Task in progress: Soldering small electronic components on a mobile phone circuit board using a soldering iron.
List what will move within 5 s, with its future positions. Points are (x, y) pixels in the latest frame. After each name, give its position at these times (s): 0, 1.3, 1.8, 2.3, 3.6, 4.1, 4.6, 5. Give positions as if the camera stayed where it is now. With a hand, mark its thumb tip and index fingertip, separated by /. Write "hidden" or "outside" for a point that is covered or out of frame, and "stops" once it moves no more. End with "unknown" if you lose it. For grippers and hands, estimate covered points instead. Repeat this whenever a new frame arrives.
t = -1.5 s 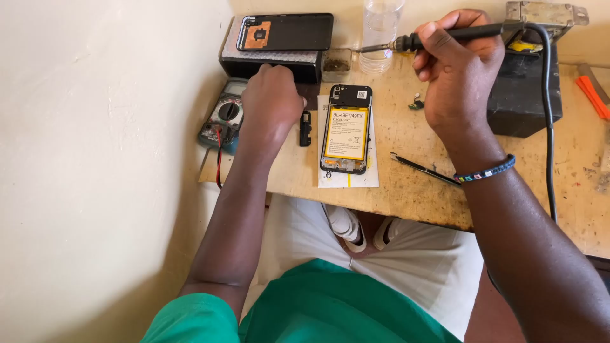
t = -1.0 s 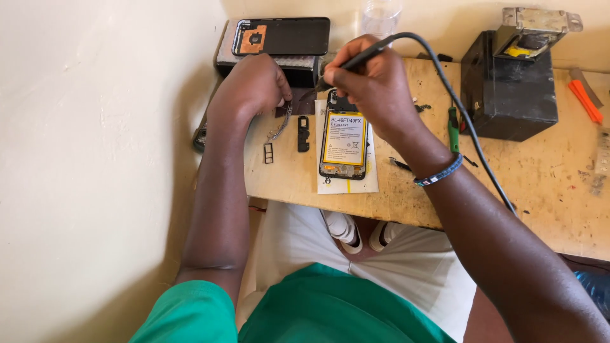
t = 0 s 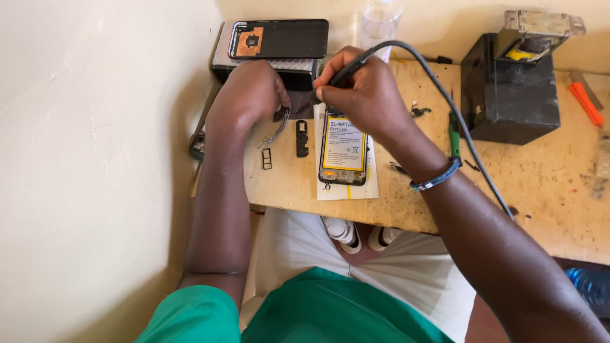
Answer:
black soldering iron: (341, 75) (554, 21) (570, 18) (578, 17) (566, 48) (563, 48) (557, 52) (556, 53)
small green circuit board: (420, 111) (429, 110) (426, 110) (431, 97) (453, 25) stops
left hand: (259, 102)/(288, 107) (424, 108)/(397, 112) (416, 117)/(411, 111) (428, 109)/(426, 103) (444, 48)/(439, 33) stops
right hand: (319, 89)/(321, 86) (570, 3)/(577, 16) outside/(591, 13) outside/(608, 25) (525, 50)/(586, 40) (520, 50)/(579, 42) (519, 50)/(571, 43) (519, 47)/(570, 44)

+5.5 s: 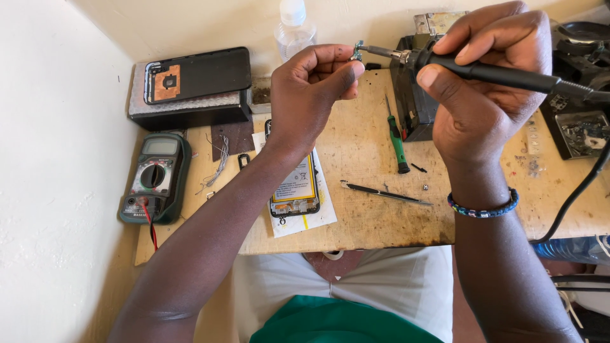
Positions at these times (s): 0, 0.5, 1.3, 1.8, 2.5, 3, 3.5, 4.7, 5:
black soldering iron: (459, 68) (459, 68) (461, 68) (459, 69) (461, 71) (462, 70) (467, 49) (437, 66) (435, 67)
small green circuit board: (357, 50) (357, 50) (357, 48) (357, 48) (357, 49) (357, 48) (361, 53) (384, 105) (383, 105)
left hand: (358, 68)/(353, 53) (358, 69)/(353, 52) (358, 68)/(352, 50) (357, 69)/(352, 51) (356, 67)/(351, 50) (357, 68)/(353, 50) (351, 62)/(357, 50) (374, 95)/(387, 94) (375, 96)/(386, 95)
right hand: (424, 69)/(470, 58) (419, 70)/(469, 58) (424, 71)/(474, 58) (421, 69)/(469, 60) (423, 71)/(471, 61) (424, 70)/(472, 60) (434, 52)/(482, 44) (413, 60)/(434, 68) (413, 62)/(437, 69)

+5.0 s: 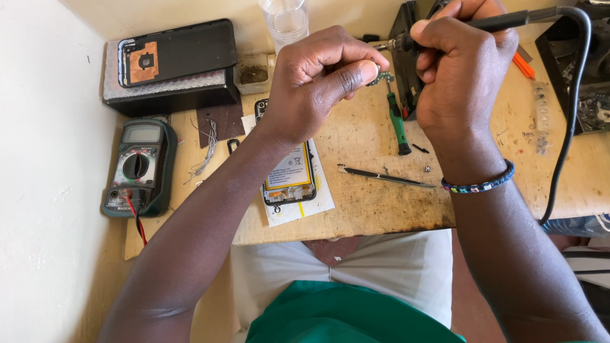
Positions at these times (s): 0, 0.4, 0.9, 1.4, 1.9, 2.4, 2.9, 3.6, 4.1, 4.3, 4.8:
black soldering iron: (440, 33) (440, 33) (439, 33) (440, 34) (439, 34) (439, 35) (438, 35) (439, 35) (440, 35) (447, 39) (436, 50)
small green circuit board: (382, 78) (382, 79) (381, 82) (384, 99) (386, 102) (386, 101) (385, 101) (385, 101) (376, 88) (352, 94) (340, 62)
left hand: (373, 69)/(386, 66) (374, 69)/(387, 67) (374, 71)/(387, 69) (379, 86)/(388, 88) (382, 89)/(389, 90) (383, 87)/(390, 90) (381, 89)/(388, 90) (383, 88)/(391, 90) (373, 75)/(378, 78) (353, 84)/(353, 92) (330, 58)/(336, 79)
right hand: (416, 28)/(443, 35) (415, 27)/(444, 33) (414, 29)/(442, 35) (414, 29)/(441, 36) (412, 29)/(438, 39) (412, 30)/(435, 43) (410, 30)/(434, 43) (412, 30)/(434, 44) (413, 31)/(436, 39) (421, 36)/(445, 42) (403, 51)/(428, 51)

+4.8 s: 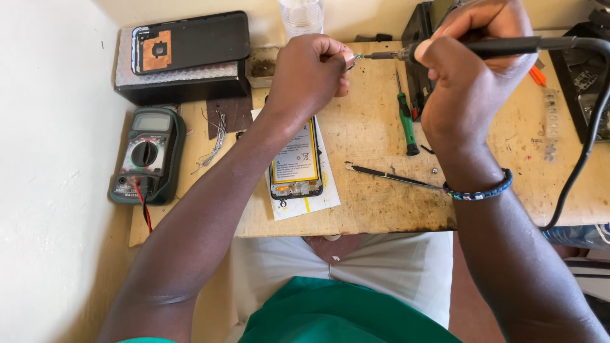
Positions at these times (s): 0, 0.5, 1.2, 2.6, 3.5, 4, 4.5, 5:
black soldering iron: (456, 50) (444, 57) (443, 59) (440, 66) (440, 66) (478, 14) (502, 9) (478, 17)
small green circuit board: (356, 59) (355, 58) (357, 56) (357, 54) (357, 52) (362, 66) (368, 100) (362, 113)
left hand: (345, 55)/(351, 75) (345, 58)/(352, 76) (347, 54)/(353, 72) (347, 52)/(355, 64) (348, 50)/(357, 61) (354, 63)/(359, 75) (365, 97)/(370, 98) (269, 76)/(276, 88)
right hand: (421, 49)/(448, 50) (410, 62)/(437, 53) (409, 63)/(433, 54) (414, 74)/(427, 65) (416, 75)/(429, 64) (465, 4)/(510, 8) outside outside/(503, 21)

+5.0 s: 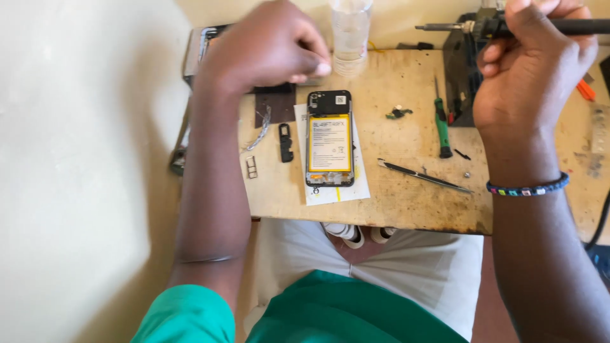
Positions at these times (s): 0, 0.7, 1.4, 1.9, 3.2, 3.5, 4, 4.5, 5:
black soldering iron: (519, 27) (478, 28) (461, 0) (504, 18) (516, 43) (509, 45) (511, 46) (544, 39) outside
bundle of solder wire: (261, 131) (296, 113) (312, 104) (328, 99) (368, 113) (366, 116) (367, 118) (367, 120) (370, 123)
left hand: (319, 72)/(323, 83) (285, 97)/(290, 97) (345, 69)/(340, 68) (357, 74)/(371, 51) (383, 88)/(392, 81) (384, 88)/(389, 89) (383, 88)/(390, 90) (401, 90)/(400, 87) (400, 97)/(404, 93)
right hand: (513, 9)/(545, 31) outside/(490, 18) outside outside/(501, 21) (487, 30)/(506, 40) (478, 38)/(502, 54) (486, 39)/(506, 50) (572, 39)/(598, 49) outside

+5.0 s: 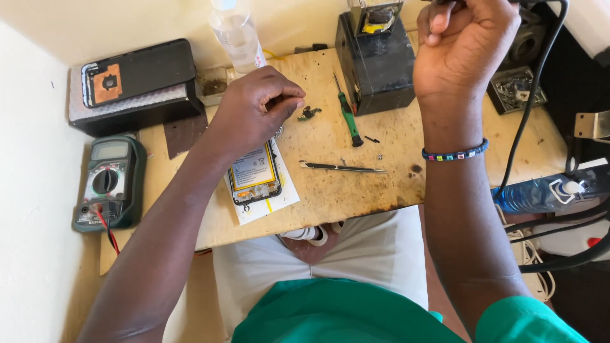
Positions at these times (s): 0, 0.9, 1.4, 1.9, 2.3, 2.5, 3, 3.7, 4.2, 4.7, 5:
black soldering iron: (448, 2) (568, 17) (490, 28) (499, 34) (532, 78) (563, 105) (516, 106) (557, 102) (552, 81) (550, 73) (552, 69)
bundle of solder wire: (278, 131) (286, 115) (290, 105) stops
left hand: (301, 101)/(303, 96) (341, 114)/(344, 109) (357, 112)/(358, 108) (350, 108)/(353, 107) (394, 89)/(395, 87) (419, 86)/(420, 86) (423, 89)/(423, 89) (465, 81)/(451, 98) (503, 89)/(468, 100) (477, 77)/(476, 86) (483, 75)/(483, 69)
right hand: outside/(461, 3) outside/(505, 14) (488, 8)/(503, 26) (494, 19)/(507, 29) (545, 71)/(541, 75) (580, 107)/(565, 105) (529, 100)/(521, 103) (565, 108)/(564, 100) (554, 77)/(543, 73) (551, 74)/(551, 67) (559, 69)/(551, 61)

